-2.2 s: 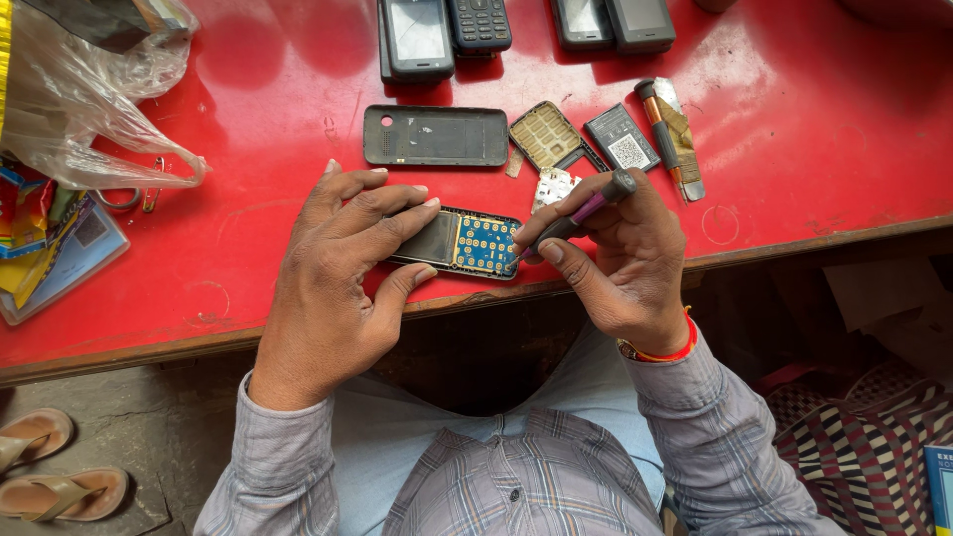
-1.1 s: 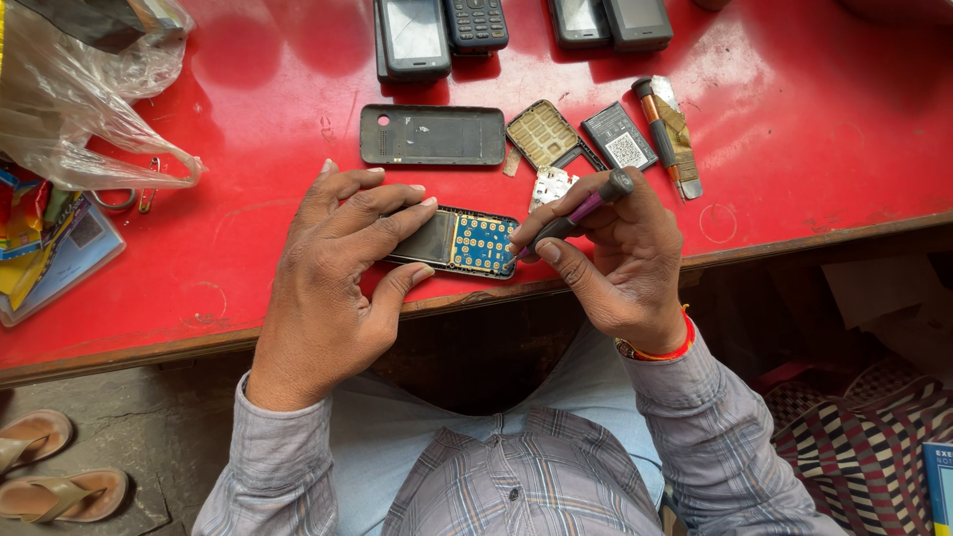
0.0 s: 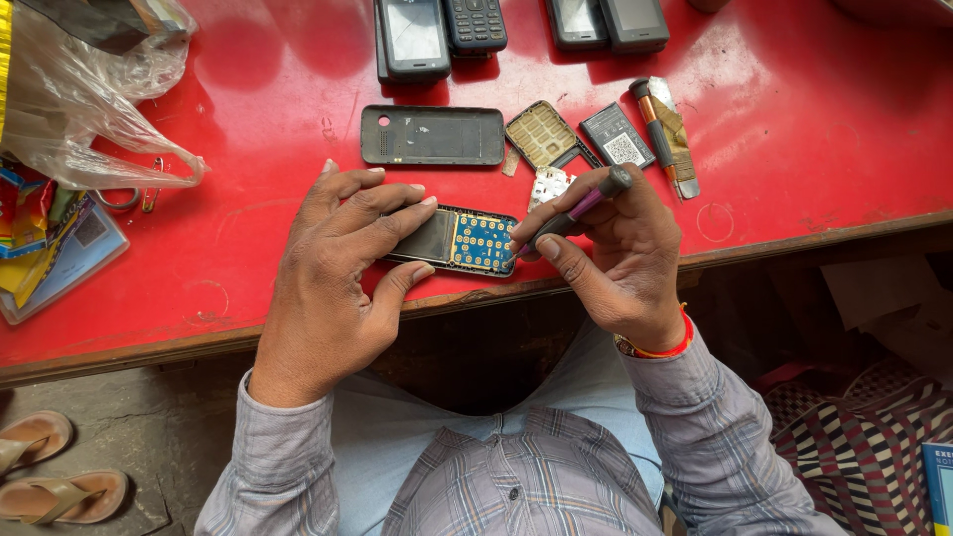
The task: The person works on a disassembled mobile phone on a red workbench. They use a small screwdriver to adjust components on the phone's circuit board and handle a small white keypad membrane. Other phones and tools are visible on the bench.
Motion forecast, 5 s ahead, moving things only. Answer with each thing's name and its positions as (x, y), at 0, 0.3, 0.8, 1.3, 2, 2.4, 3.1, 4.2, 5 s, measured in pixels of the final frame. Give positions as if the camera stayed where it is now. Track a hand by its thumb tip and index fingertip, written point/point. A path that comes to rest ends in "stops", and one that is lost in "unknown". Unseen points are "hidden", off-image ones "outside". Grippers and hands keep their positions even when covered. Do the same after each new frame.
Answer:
purple and black screwdriver: (572, 214) (577, 216) (567, 223) (566, 223) (559, 229) (558, 228) (549, 231) stops
right hand: (545, 237)/(567, 198) (545, 239)/(571, 200) (534, 246)/(558, 207) (535, 247)/(559, 209) (527, 251)/(550, 217) (527, 251)/(552, 216) (517, 258)/(544, 220) stops

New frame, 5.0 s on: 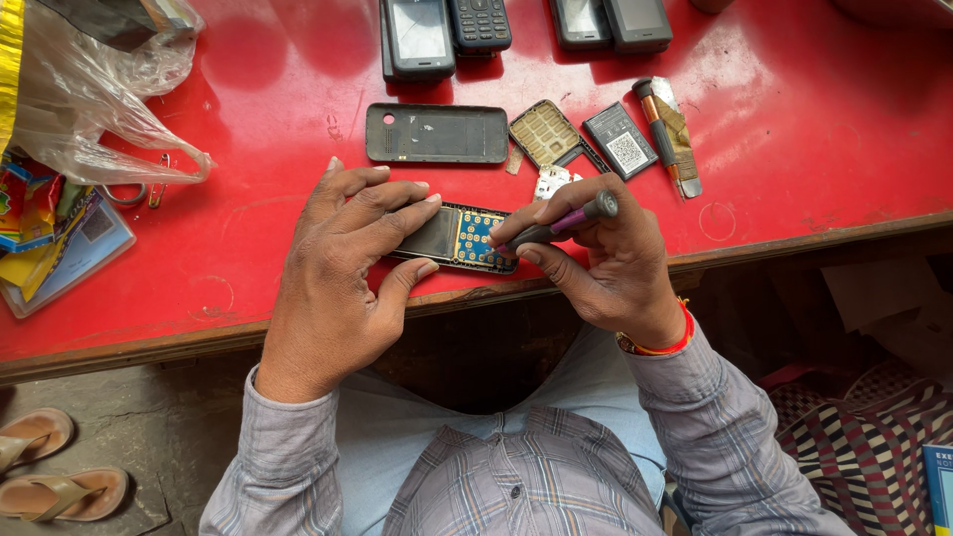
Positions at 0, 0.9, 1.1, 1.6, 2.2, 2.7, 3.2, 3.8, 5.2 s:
purple and black screwdriver: (554, 228) (557, 229) (549, 235) (546, 238) (671, 126) (629, 140) (641, 143) (636, 139) (633, 190)
left hand: (429, 266)/(435, 197) (427, 268)/(436, 200) (428, 269)/(437, 201) (429, 270)/(435, 202) (425, 271)/(424, 197) (422, 272)/(423, 192) (415, 267)/(417, 182) (412, 264)/(396, 172) (433, 273)/(400, 193)
right hand: (525, 253)/(551, 215) (525, 254)/(553, 214) (519, 258)/(546, 219) (515, 258)/(540, 225) (655, 155)/(663, 123) (628, 147)/(649, 152) (644, 163)/(662, 162) (643, 165)/(658, 167) (589, 216)/(599, 183)

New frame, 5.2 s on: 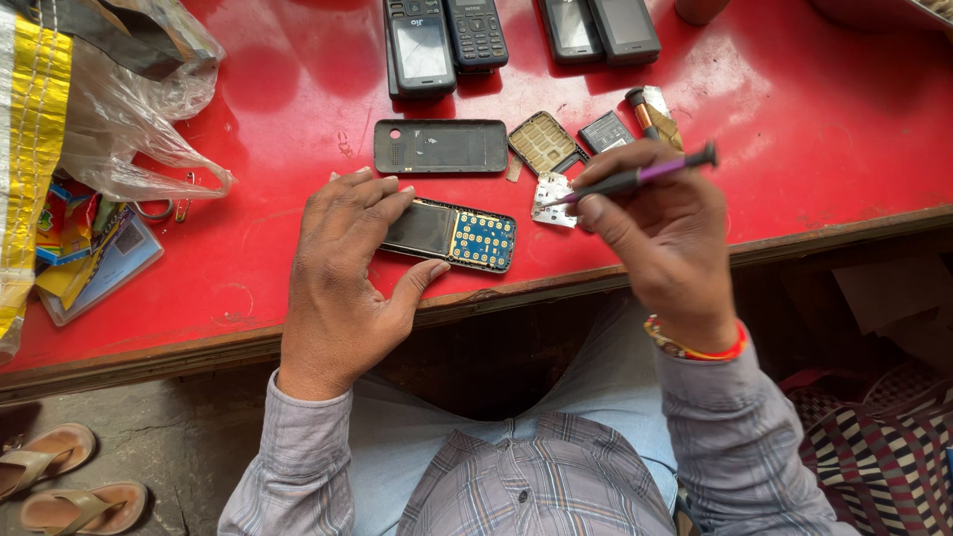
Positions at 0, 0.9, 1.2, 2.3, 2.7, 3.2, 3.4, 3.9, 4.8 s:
purple and black screwdriver: (625, 180) (546, 213) stops
right hand: (585, 207)/(593, 175) (510, 228)/(518, 203) stops

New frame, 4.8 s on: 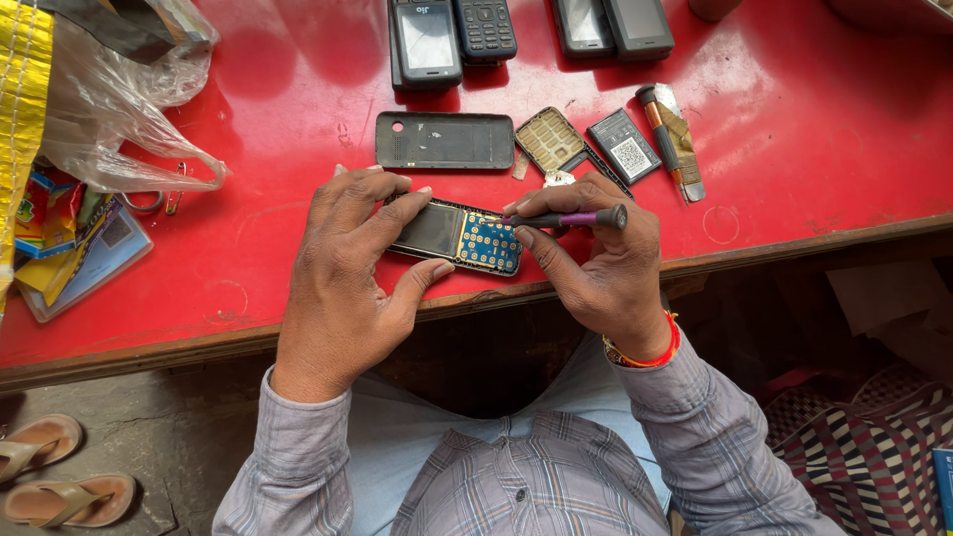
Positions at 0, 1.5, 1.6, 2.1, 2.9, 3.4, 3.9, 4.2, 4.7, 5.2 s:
right hand: (520, 233)/(526, 207) (519, 231)/(525, 208) (520, 231)/(525, 207) (520, 231)/(525, 207) (511, 238)/(517, 212) (507, 248)/(516, 220) stops

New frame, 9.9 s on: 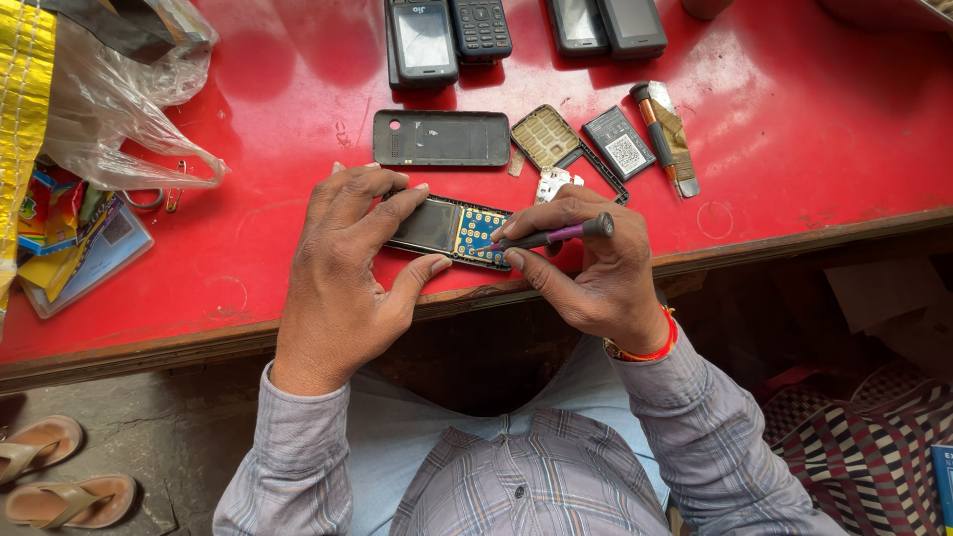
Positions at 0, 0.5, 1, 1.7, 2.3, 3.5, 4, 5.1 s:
right hand: (509, 254)/(524, 216) (507, 254)/(514, 231) stops

